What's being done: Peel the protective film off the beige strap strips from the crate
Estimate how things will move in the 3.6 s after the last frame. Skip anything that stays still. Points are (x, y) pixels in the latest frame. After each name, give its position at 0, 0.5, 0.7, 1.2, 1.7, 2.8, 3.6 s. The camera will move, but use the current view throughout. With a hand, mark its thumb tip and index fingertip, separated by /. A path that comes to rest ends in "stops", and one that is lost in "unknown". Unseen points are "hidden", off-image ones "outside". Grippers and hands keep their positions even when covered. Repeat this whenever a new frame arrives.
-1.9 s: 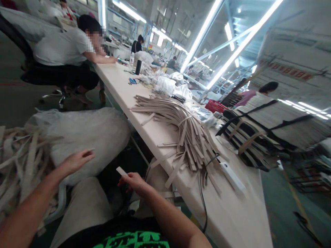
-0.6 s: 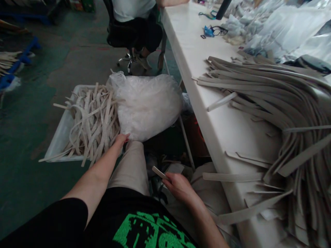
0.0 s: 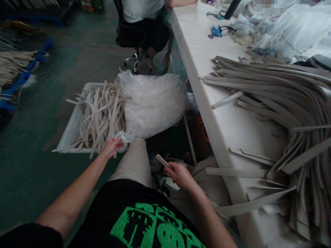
beige strap strip: (164, 163) (162, 155) (143, 156) outside hidden (152, 154) (138, 165)
bunch of translucent film strips: (122, 138) (115, 141) (120, 156) (140, 197) hidden outside outside
single translucent film sleeve: hidden hidden hidden hidden (132, 143) (135, 159) (127, 151)
left hand: (123, 137)/(121, 139) (111, 139)/(106, 141) (115, 151)/(115, 150) (110, 133)/(112, 129) (133, 138)/(134, 138) (142, 177)/(139, 179) (127, 144)/(127, 150)
right hand: (166, 169)/(166, 174) (150, 150)/(149, 142) (127, 156)/(129, 147) outside unknown

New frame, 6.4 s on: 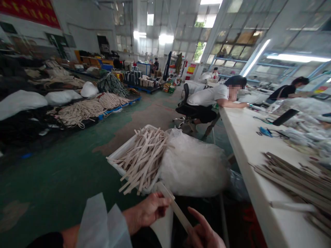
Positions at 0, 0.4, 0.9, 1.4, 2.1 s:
beige strap strip: (180, 215) (181, 220) (184, 229) (183, 234) outside
single translucent film sleeve: (163, 192) (165, 194) (171, 199) (172, 208) (156, 213)
left hand: (177, 208)/(173, 204) (174, 208)/(170, 204) (178, 212)/(173, 210) (183, 230)/(184, 226) (155, 166)/(160, 164)

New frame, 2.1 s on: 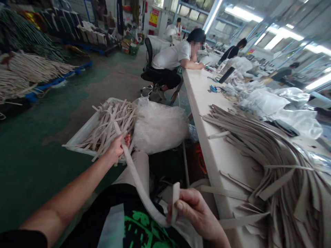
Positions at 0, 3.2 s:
bunch of translucent film strips: (113, 227) (202, 241)
left hand: (124, 137)/(129, 134) (158, 165)/(160, 166)
right hand: (175, 200)/(165, 216) (201, 177)/(189, 176)

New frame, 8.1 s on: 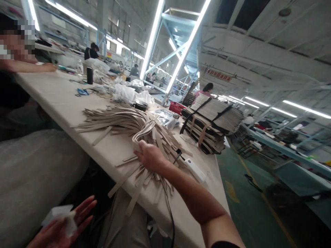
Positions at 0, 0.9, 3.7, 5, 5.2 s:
bunch of beige strap strips: (144, 134) outside outside outside outside
left hand: (76, 199)/(83, 195) outside outside outside outside

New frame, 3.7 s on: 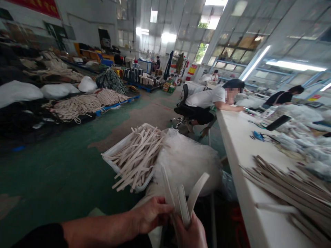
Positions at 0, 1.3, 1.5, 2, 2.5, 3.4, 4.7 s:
bunch of beige strap strips: (184, 210) (186, 229) (184, 214) (190, 214) (193, 215) (188, 204) (206, 227)
beige strap strip: (168, 189) (167, 212) (172, 210) (173, 223) (166, 203) (175, 190) (125, 159)
left hand: (172, 203)/(169, 201) (167, 199)/(163, 198) (171, 207)/(167, 206) (173, 214)/(168, 211) (168, 215)/(170, 232) unknown
right hand: (176, 213)/(176, 216) (172, 229)/(175, 235) (173, 221)/(176, 226) (179, 213)/(178, 215) (175, 221)/(173, 227) (176, 204)/(172, 212) (198, 214)/(195, 215)

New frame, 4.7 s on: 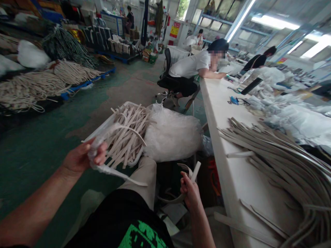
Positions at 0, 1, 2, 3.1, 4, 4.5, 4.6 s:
bunch of beige strap strips: (189, 179) (150, 177) (156, 182) (186, 202) (188, 185) (181, 173) (179, 167)
left hand: (91, 148)/(98, 150) (152, 151)/(157, 153) (151, 169)/(149, 171) outside (148, 155)/(146, 157) (141, 155)/(140, 158) (138, 154)/(136, 155)
right hand: (183, 172)/(181, 173) (141, 196)/(139, 195) (151, 190)/(149, 199) (179, 214)/(172, 206) (184, 187)/(177, 193) (179, 174)/(172, 180) (177, 169)/(171, 174)

